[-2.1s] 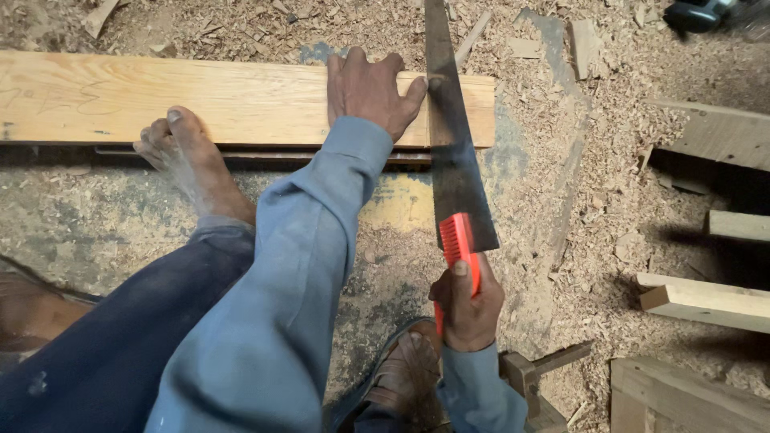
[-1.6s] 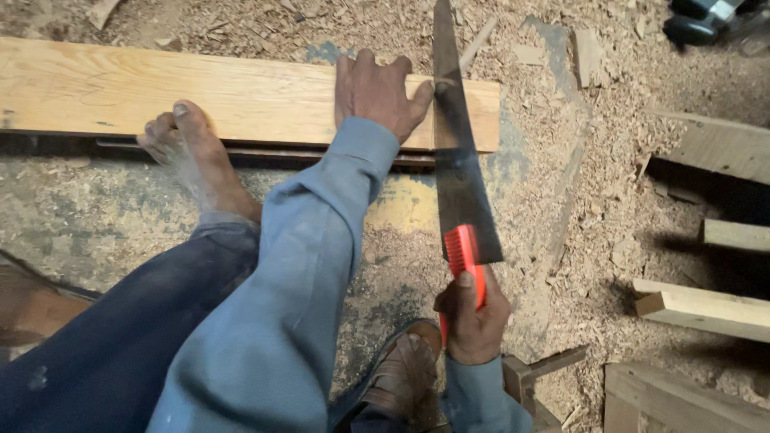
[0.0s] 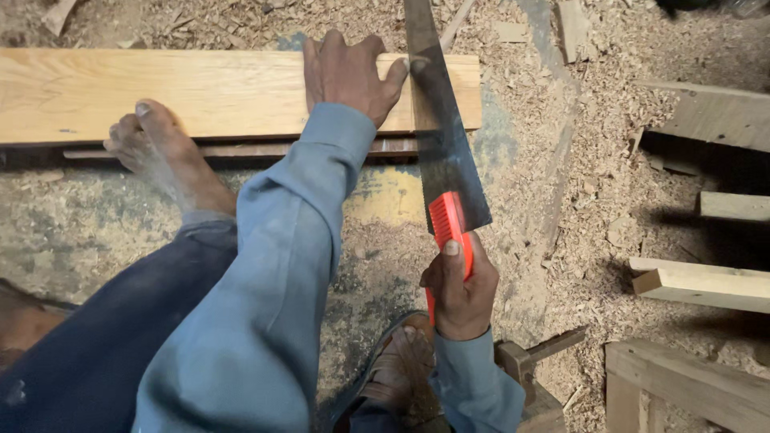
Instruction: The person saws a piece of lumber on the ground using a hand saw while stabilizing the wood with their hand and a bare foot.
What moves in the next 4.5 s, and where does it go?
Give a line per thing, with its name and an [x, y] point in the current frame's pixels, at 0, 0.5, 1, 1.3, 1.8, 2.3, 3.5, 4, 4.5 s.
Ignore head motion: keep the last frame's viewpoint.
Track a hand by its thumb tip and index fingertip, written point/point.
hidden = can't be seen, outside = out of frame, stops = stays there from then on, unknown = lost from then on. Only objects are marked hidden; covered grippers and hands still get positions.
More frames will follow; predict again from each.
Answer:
hand saw with orange handle: [444, 147] [445, 147] [446, 145] [437, 132] [438, 121] [432, 137] [438, 143] [441, 119] [463, 229]
right hand: [454, 242]/[438, 245] [453, 242]/[436, 247] [453, 239]/[436, 236] [443, 229]/[428, 238] [442, 219]/[430, 229] [437, 240]/[423, 249] [444, 251]/[429, 261] [448, 223]/[434, 235] [468, 342]/[450, 351]

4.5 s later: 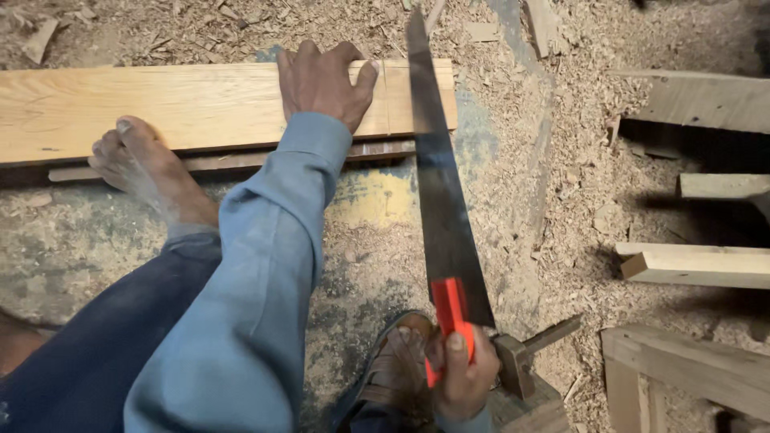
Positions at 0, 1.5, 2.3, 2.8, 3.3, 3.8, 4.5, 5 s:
hand saw with orange handle: [446, 226] [416, 139] [415, 132] [413, 96] [430, 205] [417, 218] [421, 211] [413, 78]
right hand: [458, 335]/[442, 347] [423, 236]/[411, 247] [425, 239]/[411, 249] [425, 197]/[411, 205] [443, 307]/[430, 320] [420, 327]/[411, 320] [431, 315]/[417, 325] [423, 178]/[409, 185]

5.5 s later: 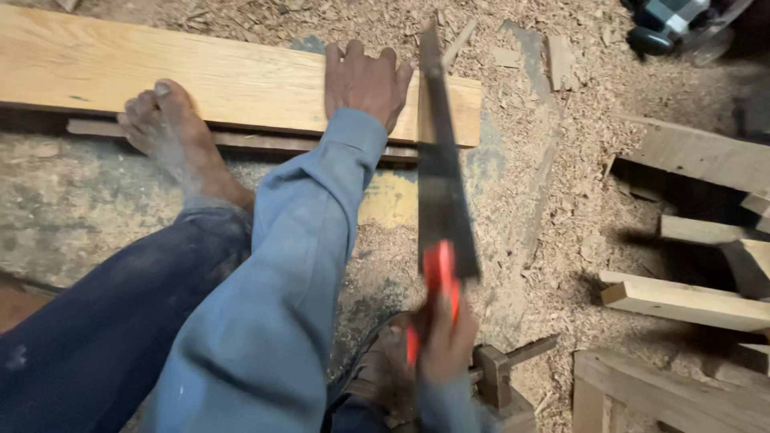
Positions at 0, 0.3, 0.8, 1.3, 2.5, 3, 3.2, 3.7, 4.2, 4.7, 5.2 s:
hand saw with orange handle: [442, 192] [449, 95] [443, 189] [435, 192] [457, 68] [446, 167] [446, 75] [439, 209] [435, 195] [453, 70] [439, 176]
right hand: [446, 292]/[425, 302] [445, 190]/[427, 197] [446, 285]/[430, 301] [430, 292]/[417, 296] [450, 170]/[433, 185] [450, 269]/[427, 279] [445, 169]/[428, 170] [439, 303]/[422, 315] [431, 284]/[413, 292] [447, 166]/[429, 169] [441, 270]/[421, 279]

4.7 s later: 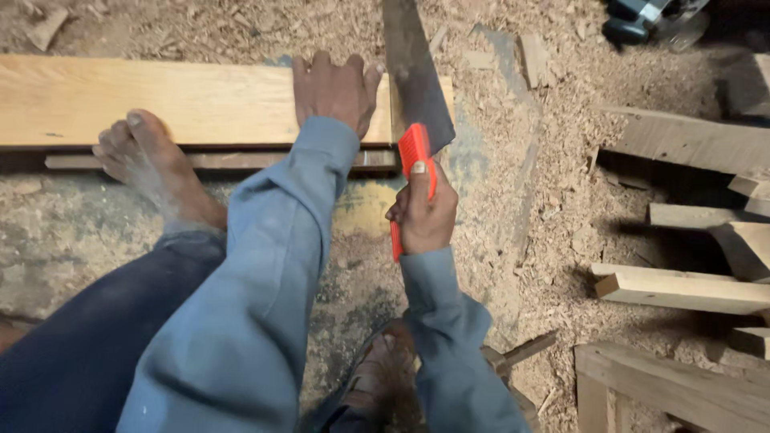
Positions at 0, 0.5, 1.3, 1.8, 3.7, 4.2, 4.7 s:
hand saw with orange handle: [416, 77] [414, 182] [413, 124] [426, 258] [422, 87] [408, 175] [402, 233]
right hand: [419, 172]/[403, 175] [421, 275]/[404, 286] [419, 222]/[402, 232] [425, 352]/[411, 352] [417, 178]/[403, 181] [417, 269]/[404, 283] [389, 328]/[393, 324]

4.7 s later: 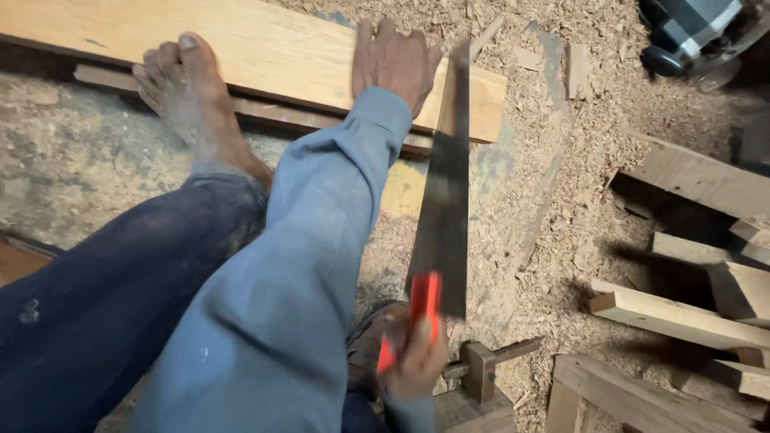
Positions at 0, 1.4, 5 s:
hand saw with orange handle: [443, 219] [456, 162] [450, 197]
left hand: [442, 48]/[418, 53] [445, 43]/[417, 46] [452, 35]/[421, 40]
right hand: [414, 310]/[415, 307] [425, 266]/[425, 255] [435, 297]/[418, 296]

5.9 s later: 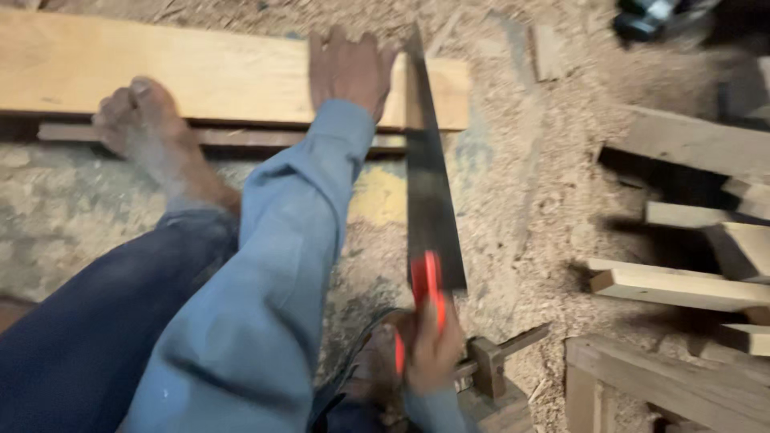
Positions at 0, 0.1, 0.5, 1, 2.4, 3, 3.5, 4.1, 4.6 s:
hand saw with orange handle: [431, 200] [433, 126] [422, 191] [435, 80] [433, 63] [432, 83] [426, 223] [417, 218] [432, 80]
right hand: [432, 304]/[412, 305] [434, 220]/[415, 225] [422, 297]/[405, 298] [430, 165]/[417, 168] [428, 152]/[415, 158] [428, 178]/[414, 179] [425, 324]/[402, 335] [413, 312]/[394, 313] [422, 158]/[407, 168]

